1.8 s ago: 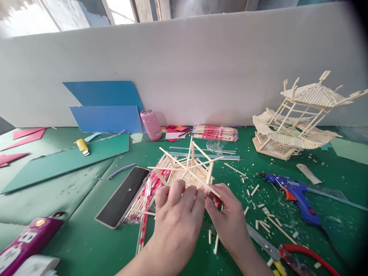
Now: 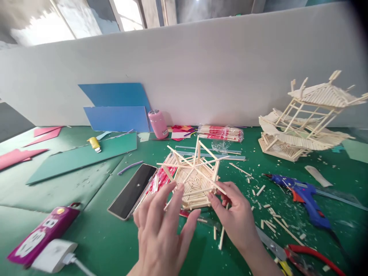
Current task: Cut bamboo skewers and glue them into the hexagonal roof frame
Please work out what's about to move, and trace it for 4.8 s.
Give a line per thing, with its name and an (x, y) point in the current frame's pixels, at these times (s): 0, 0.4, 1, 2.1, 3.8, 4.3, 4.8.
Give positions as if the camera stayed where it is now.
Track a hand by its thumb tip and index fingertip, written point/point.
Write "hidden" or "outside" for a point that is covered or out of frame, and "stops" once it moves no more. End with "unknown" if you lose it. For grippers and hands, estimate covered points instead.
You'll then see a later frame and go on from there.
short bamboo stick: (221, 238) (221, 238) (221, 238) (221, 238) (214, 241) (198, 240) (188, 198)
left hand: (189, 206)/(184, 189) (172, 218)/(168, 203) (176, 205)/(180, 203) (176, 204)/(179, 202) unknown
right hand: (212, 194)/(210, 185) (212, 199)/(208, 194) (212, 202)/(207, 195) (212, 200)/(207, 194) (238, 241)/(230, 248) (217, 235)/(202, 235) (216, 199)/(204, 192)

